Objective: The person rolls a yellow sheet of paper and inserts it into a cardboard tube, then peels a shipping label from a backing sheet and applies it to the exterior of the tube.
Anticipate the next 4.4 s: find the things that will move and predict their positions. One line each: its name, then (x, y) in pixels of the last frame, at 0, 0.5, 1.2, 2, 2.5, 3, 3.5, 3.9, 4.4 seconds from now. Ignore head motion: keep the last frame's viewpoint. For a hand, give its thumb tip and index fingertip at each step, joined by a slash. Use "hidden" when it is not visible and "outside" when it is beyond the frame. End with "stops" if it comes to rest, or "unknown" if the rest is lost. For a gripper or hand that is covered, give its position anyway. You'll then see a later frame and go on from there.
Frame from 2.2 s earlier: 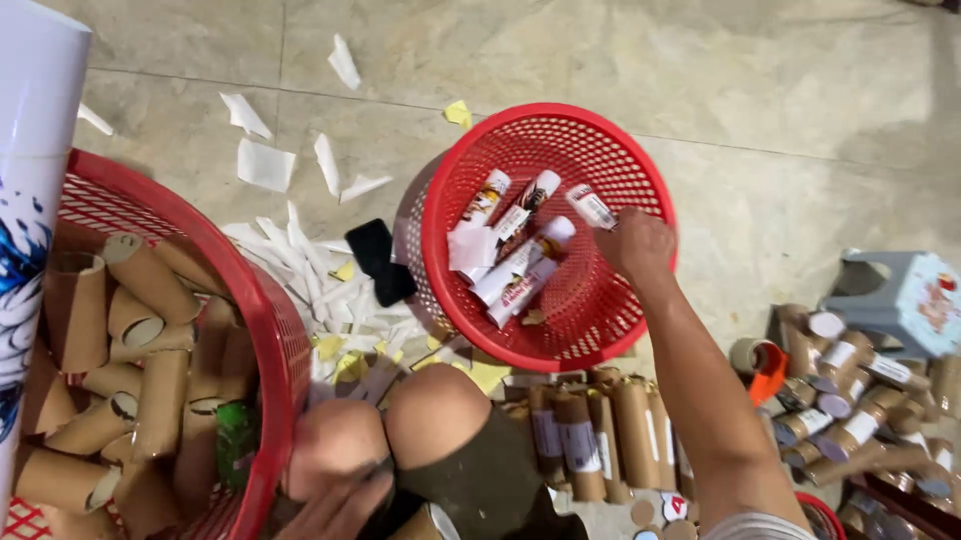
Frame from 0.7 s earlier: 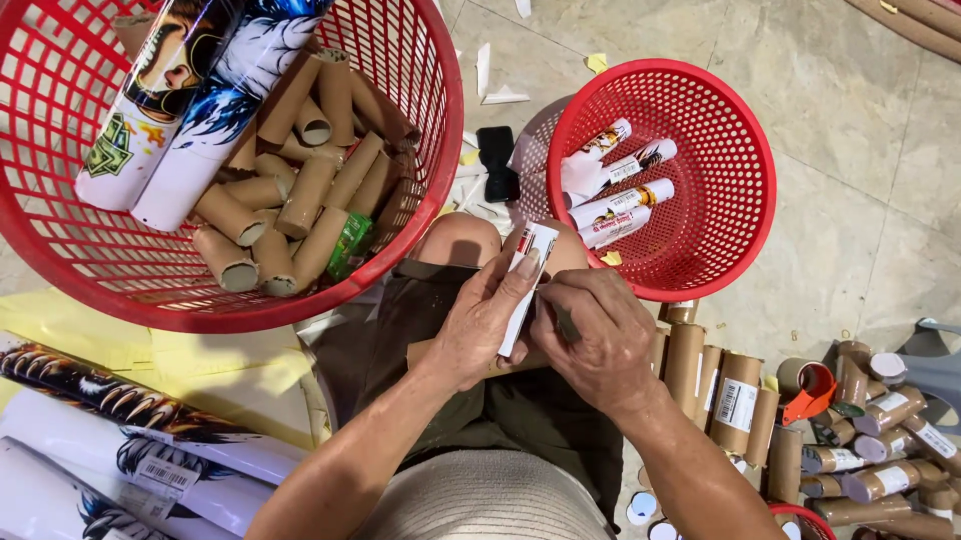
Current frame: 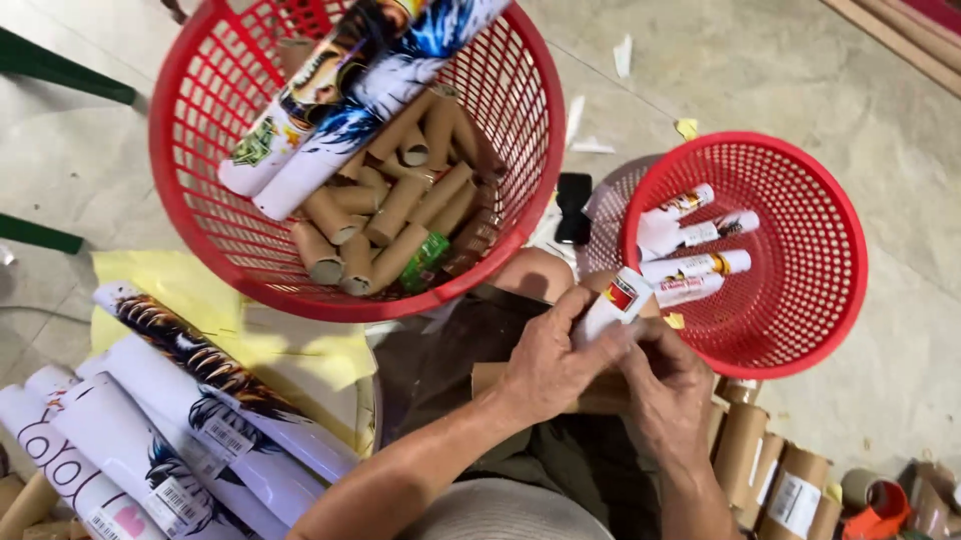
brown cardboard tube: (553, 388) (553, 388) (553, 388) (542, 409) (551, 424) stops
small white rolled sheet with red print: (608, 314) (589, 323) (565, 361) (710, 311) stops
white barcode shipping label: (631, 328) (618, 337) (659, 406) (741, 312) (764, 304) (697, 351) (630, 342) (602, 340) (606, 344)
left hand: (616, 317)/(614, 276) (595, 319)/(611, 317) (632, 321)/(613, 366) (582, 417)/(588, 369) (589, 439)/(599, 381) (674, 388)/(728, 354) (625, 363)/(628, 345) (594, 341)/(597, 323) (629, 348)/(635, 330)
right hand: (623, 341)/(618, 336) (638, 339)/(631, 344) (681, 380)/(680, 377) (757, 316)/(746, 320) (773, 311)/(772, 317) (712, 344)/(709, 356) (685, 334)/(669, 346) (653, 352)/(646, 356) (658, 348)/(648, 354)

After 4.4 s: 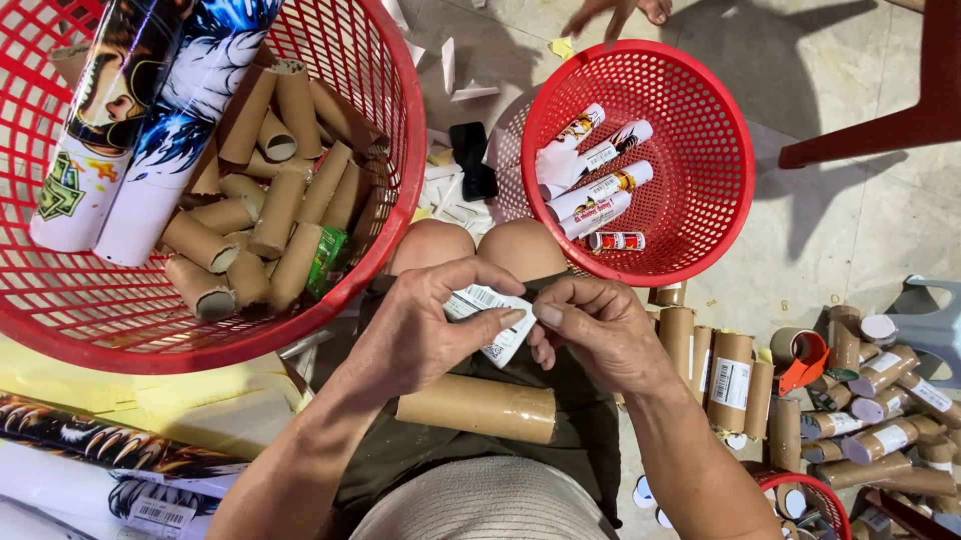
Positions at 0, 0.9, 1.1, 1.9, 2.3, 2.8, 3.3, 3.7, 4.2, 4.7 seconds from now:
brown cardboard tube: (476, 408) (476, 408) (476, 408) (476, 408) (476, 408) (476, 408) (471, 322) (488, 315) (492, 304) (501, 309)
white barcode shipping label: (494, 320) (482, 309) (490, 310) (501, 284) (480, 321) (508, 325) (570, 357) (504, 337) stops
white label backing paper: hidden hidden hidden (522, 288) (571, 228) hidden hidden hidden hidden hidden
left hand: (512, 320)/(516, 298) (504, 316)/(507, 286) (504, 323)/(522, 282) (491, 337)/(492, 330) (433, 337)/(435, 315) (484, 361)/(469, 281) (462, 373)/(440, 346) (458, 317)/(451, 334) (484, 317)/(461, 325) (487, 328)/(459, 323)
right hand: (548, 307)/(541, 314) (542, 305)/(536, 314) (543, 305)/(538, 311) (553, 277)/(550, 281) (603, 217)/(638, 198) (546, 328)/(546, 318) (601, 357)/(602, 350) (522, 330)/(523, 329) (519, 320)/(525, 324) (528, 298)/(563, 267)

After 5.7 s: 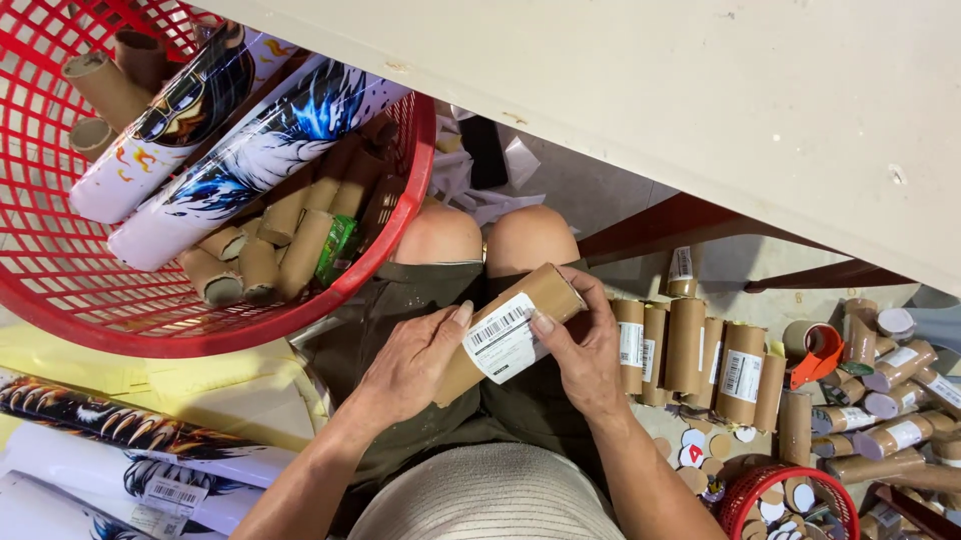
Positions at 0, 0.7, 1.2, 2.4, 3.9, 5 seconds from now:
brown cardboard tube: (503, 334) (490, 340) (453, 339) (468, 305) (582, 267) (509, 305)
white barcode shipping label: (506, 339) (493, 344) (459, 345) (478, 310) (584, 264) (512, 303)
left hand: (464, 311)/(469, 335) (452, 319)/(459, 318) (410, 314)/(426, 330) (445, 307)/(449, 313) (288, 326)/(343, 316) (452, 390)/(407, 297)
right hand: (537, 317)/(551, 276) (529, 323)/(541, 284) (616, 164)/(559, 160) (472, 335)/(481, 275) (594, 230)/(603, 199) (518, 302)/(509, 273)

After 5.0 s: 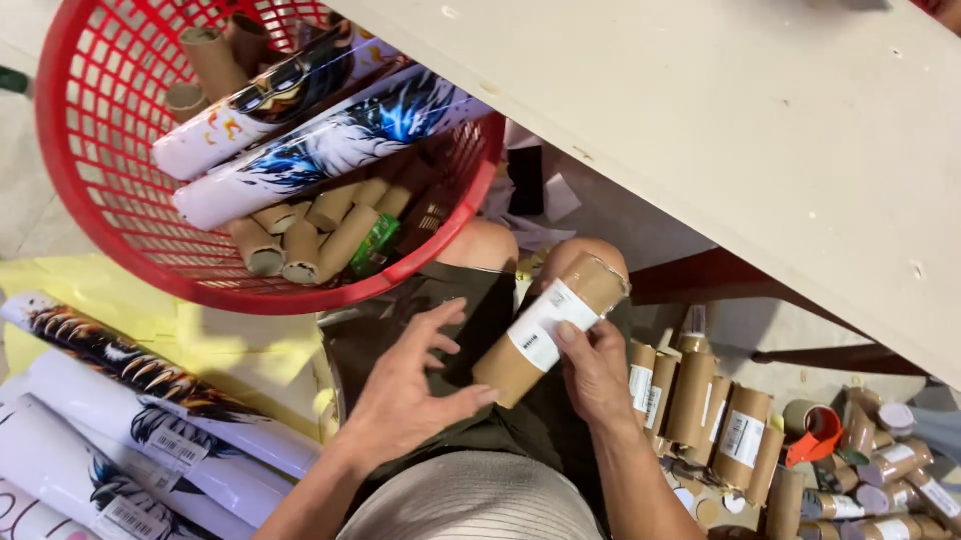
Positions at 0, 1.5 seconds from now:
brown cardboard tube: (551, 326) (508, 316)
white barcode shipping label: (551, 324) (514, 308)
left hand: (491, 397)/(460, 301) (454, 318)/(457, 329)
right hand: (559, 325)/(551, 295) (608, 326)/(570, 277)

